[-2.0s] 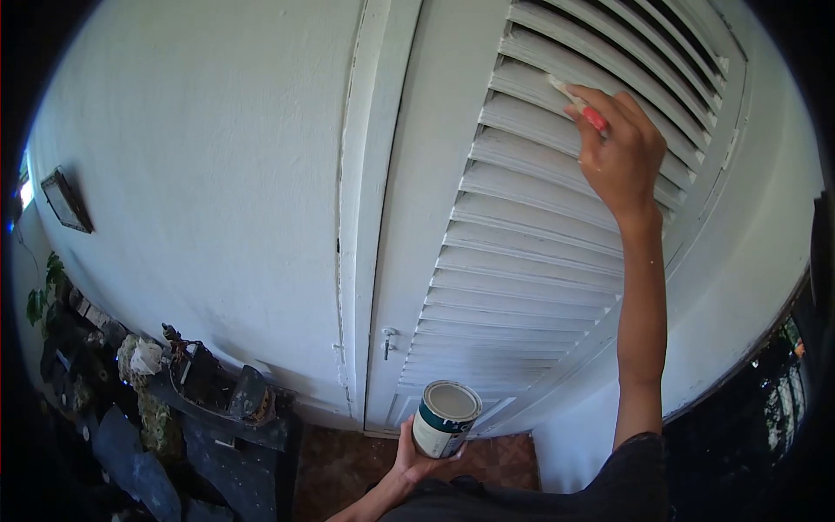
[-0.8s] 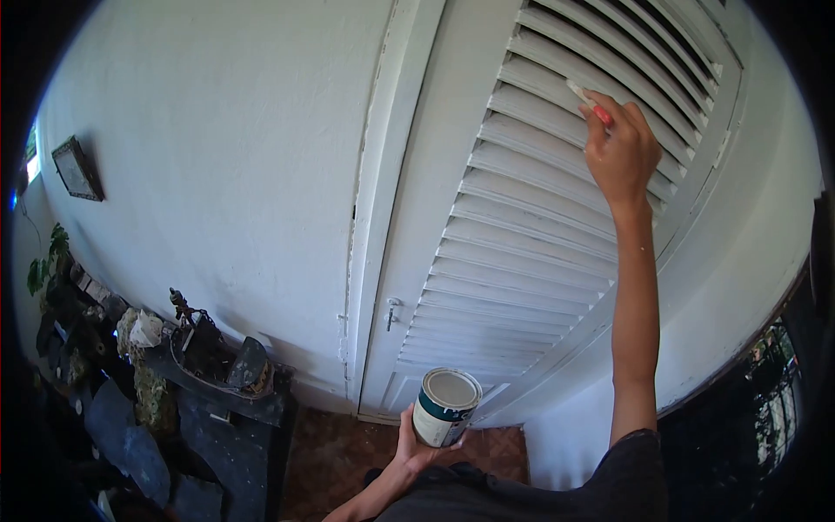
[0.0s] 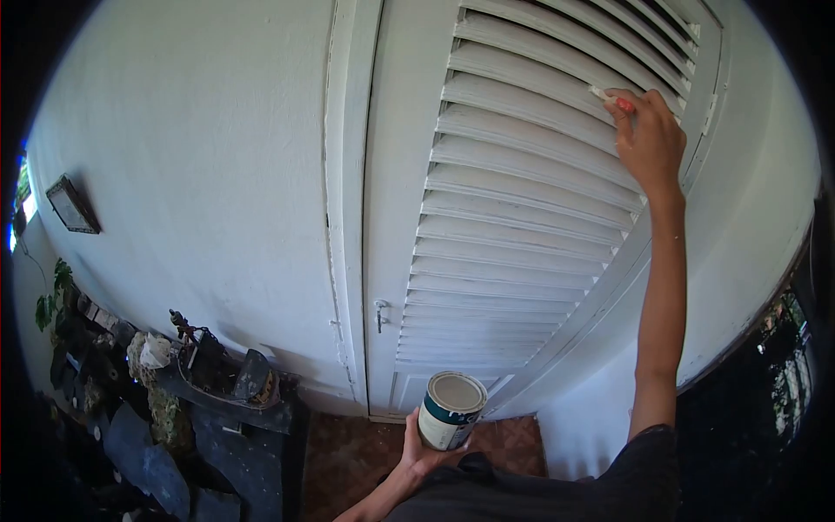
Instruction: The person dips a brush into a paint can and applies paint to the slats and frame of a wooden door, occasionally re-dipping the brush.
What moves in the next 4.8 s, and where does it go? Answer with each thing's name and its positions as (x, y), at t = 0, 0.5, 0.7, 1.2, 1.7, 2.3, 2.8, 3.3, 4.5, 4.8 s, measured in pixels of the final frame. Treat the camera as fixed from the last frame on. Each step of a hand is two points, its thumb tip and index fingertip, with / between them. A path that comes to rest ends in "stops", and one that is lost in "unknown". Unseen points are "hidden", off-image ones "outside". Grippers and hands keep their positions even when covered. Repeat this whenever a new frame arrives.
green and white paint can: (451, 410) (461, 405) (460, 405) (476, 394) (529, 394) (512, 407) (466, 405) (408, 399) (388, 389) (394, 384)
paintbrush with red-tipped handle: (611, 99) (564, 91) (662, 135) (636, 309) (610, 368) (589, 363) (563, 336) (471, 337) (442, 328) (450, 330)
left hand: (417, 408)/(454, 404) (431, 402)/(466, 398) (431, 405)/(463, 399) (448, 398)/(482, 385) (552, 413)/(532, 387) (511, 416)/(509, 400) (495, 430)/(455, 403) (391, 418)/(406, 395) (353, 394)/(381, 385) (362, 394)/(388, 384)
right hand: (611, 101)/(613, 97) (575, 107)/(568, 94) (663, 137)/(663, 134) (662, 321)/(653, 315) (613, 363)/(609, 364) (591, 356)/(589, 357) (577, 323)/(574, 333) (492, 315)/(488, 322) (472, 296)/(468, 308) (477, 304)/(473, 314)

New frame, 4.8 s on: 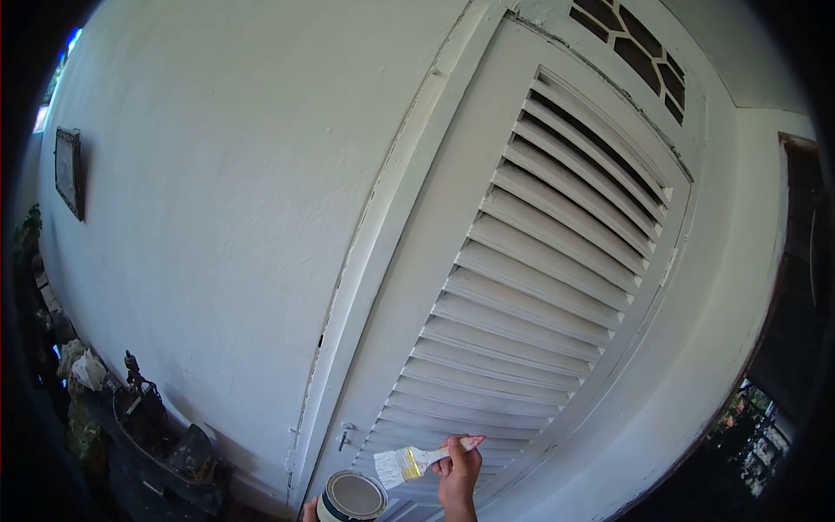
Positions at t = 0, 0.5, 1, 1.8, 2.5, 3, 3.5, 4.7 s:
green and white paint can: (352, 499) (349, 498) (334, 497) (336, 507) (342, 507) (343, 501) (335, 491) (337, 479)
paintbrush with red-tipped handle: (425, 458) (424, 447) (383, 456) (348, 483) (365, 474) (387, 469) (385, 469) (553, 95)
left hand: (319, 502)/(345, 497) (314, 493)/(347, 490) (294, 493)/(325, 490) (295, 498)/(328, 495) (302, 499)/(332, 496) (301, 494)/(332, 492) (297, 487)/(328, 484) (307, 485)/(336, 480)
right hand: (453, 438)/(447, 446) (448, 432)/(443, 436) (404, 441)/(399, 442) (342, 480)/(349, 483) (375, 458)/(372, 464) (410, 450)/(401, 456) (410, 459)/(398, 461) (550, 120)/(559, 103)

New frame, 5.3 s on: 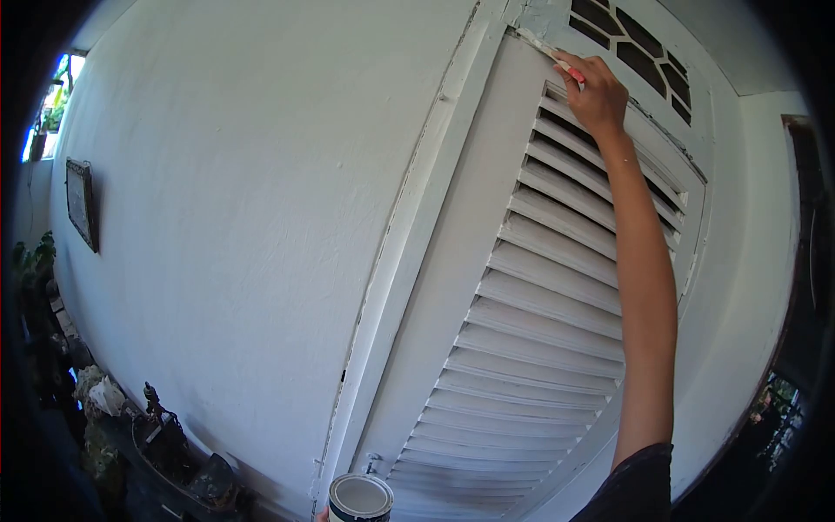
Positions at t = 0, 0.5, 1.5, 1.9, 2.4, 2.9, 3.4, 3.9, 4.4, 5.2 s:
green and white paint can: (360, 500) (359, 501) hidden hidden hidden (350, 510) (354, 514) (353, 516) (351, 516) outside
paintbrush with red-tipped handle: (551, 55) (544, 53) (531, 40) (555, 31) (543, 24) (534, 47) (550, 54) (523, 90) (540, 56) (538, 67)
right hand: (558, 67)/(557, 52) (558, 71)/(547, 54) (543, 33)/(538, 37) (562, 27)/(561, 32) (554, 19)/(549, 37) (543, 38)/(541, 51) (563, 43)/(549, 53) (548, 68)/(533, 79) (551, 48)/(541, 54) (542, 58)/(539, 66)

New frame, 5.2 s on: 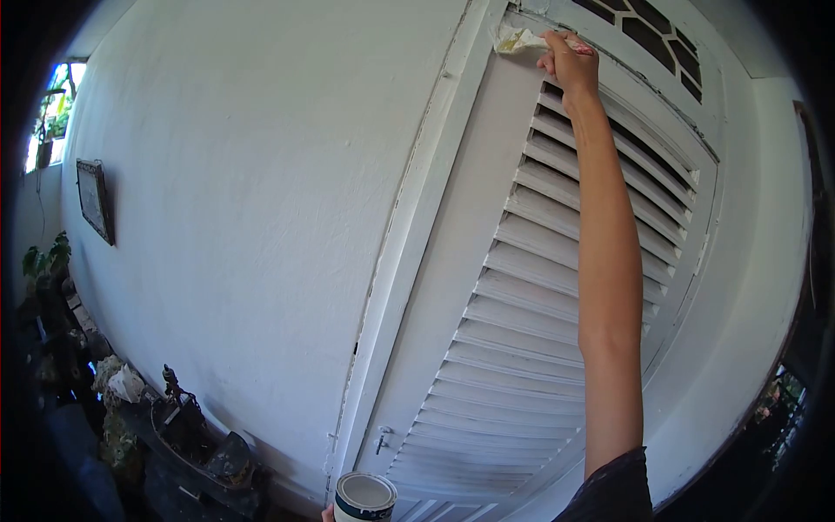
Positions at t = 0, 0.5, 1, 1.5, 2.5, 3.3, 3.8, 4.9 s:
green and white paint can: (364, 499) (368, 512) (366, 521) (353, 508) (372, 509) stops
paintbrush with red-tipped handle: (539, 42) (535, 63) (564, 29) (533, 68) (539, 77) (579, 51) (517, 181) (490, 303)
left hand: (339, 508)/(360, 503) outside/(368, 516) outside/(364, 521) outside/(352, 509) (354, 520)/(374, 510) (346, 513)/(369, 507) outside/(372, 515) (348, 521)/(369, 512)
right hand: (543, 33)/(540, 41) (545, 53)/(538, 64) (577, 24)/(566, 31) (548, 63)/(540, 71) (553, 74)/(547, 82) (572, 33)/(560, 38) (531, 156)/(524, 170) (508, 287)/(499, 300)

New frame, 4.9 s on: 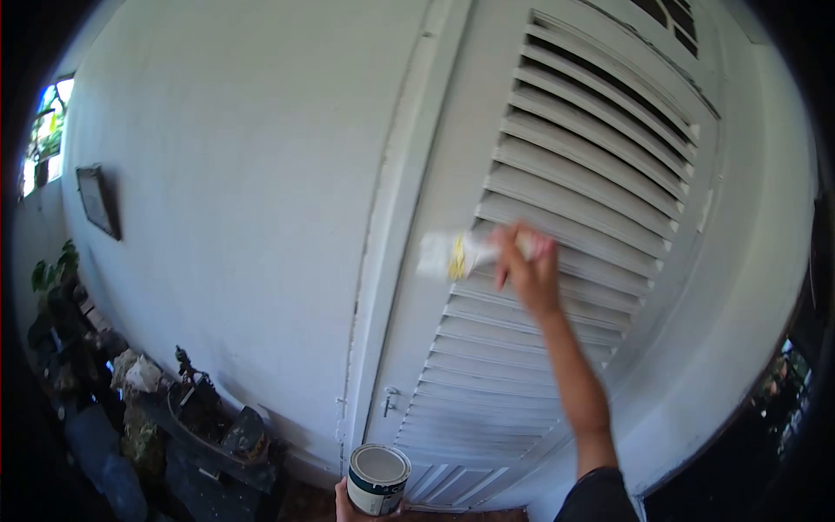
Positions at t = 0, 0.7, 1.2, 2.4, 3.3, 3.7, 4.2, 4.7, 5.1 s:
green and white paint can: (378, 479) (416, 484) (463, 500) (490, 503) (488, 489) (495, 485) (499, 481) (501, 471) (497, 464)
paintbrush with red-tipped handle: (480, 251) (531, 471) (560, 484) (647, 396) (678, 164) (672, 171) (686, 173) (675, 145) (680, 151)
left hand: (355, 485)/(377, 476) (383, 480)/(410, 481) (446, 498)/(471, 503) (463, 493)/(494, 497) (459, 478)/(489, 484) (466, 474)/(496, 481) (471, 471)/(499, 477) (477, 461)/(502, 467) (474, 457)/(498, 463)
right hand: (498, 233)/(490, 248) (550, 476)/(545, 478) (580, 486)/(573, 489) (650, 407)/(652, 403) (679, 175)/(681, 163) (676, 187)/(673, 172) (683, 174)/(685, 167) (667, 150)/(682, 146) (670, 153)/(678, 146)

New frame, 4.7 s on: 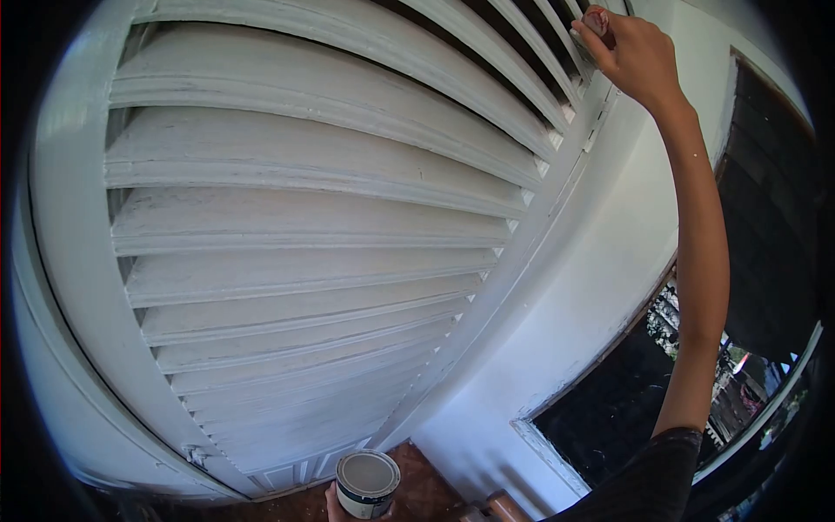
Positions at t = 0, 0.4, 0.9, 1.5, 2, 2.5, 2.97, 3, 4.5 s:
green and white paint can: (367, 484) (358, 476) (342, 482) (351, 475) (362, 479) (345, 492) (352, 495) (351, 495) (365, 486)
paintbrush with red-tipped handle: (594, 26) (598, 37) (652, 88) (611, 68) (610, 45) (661, 83) (635, 75) (632, 74) (577, 57)
left hand: (334, 483)/(365, 477) (328, 480)/(359, 473) (309, 486)/(343, 478) (318, 479)/(351, 474) (326, 477)/(362, 474) (311, 493)/(345, 486) (320, 496)/(351, 490) (320, 495)/(352, 489) (330, 487)/(363, 482)
right hand: (577, 28)/(602, 33) (580, 35)/(593, 31) (646, 75)/(651, 81) (605, 66)/(609, 60) (596, 31)/(617, 47) (665, 57)/(664, 71) (633, 70)/(636, 69) (631, 73)/(633, 72) (565, 52)/(566, 50)

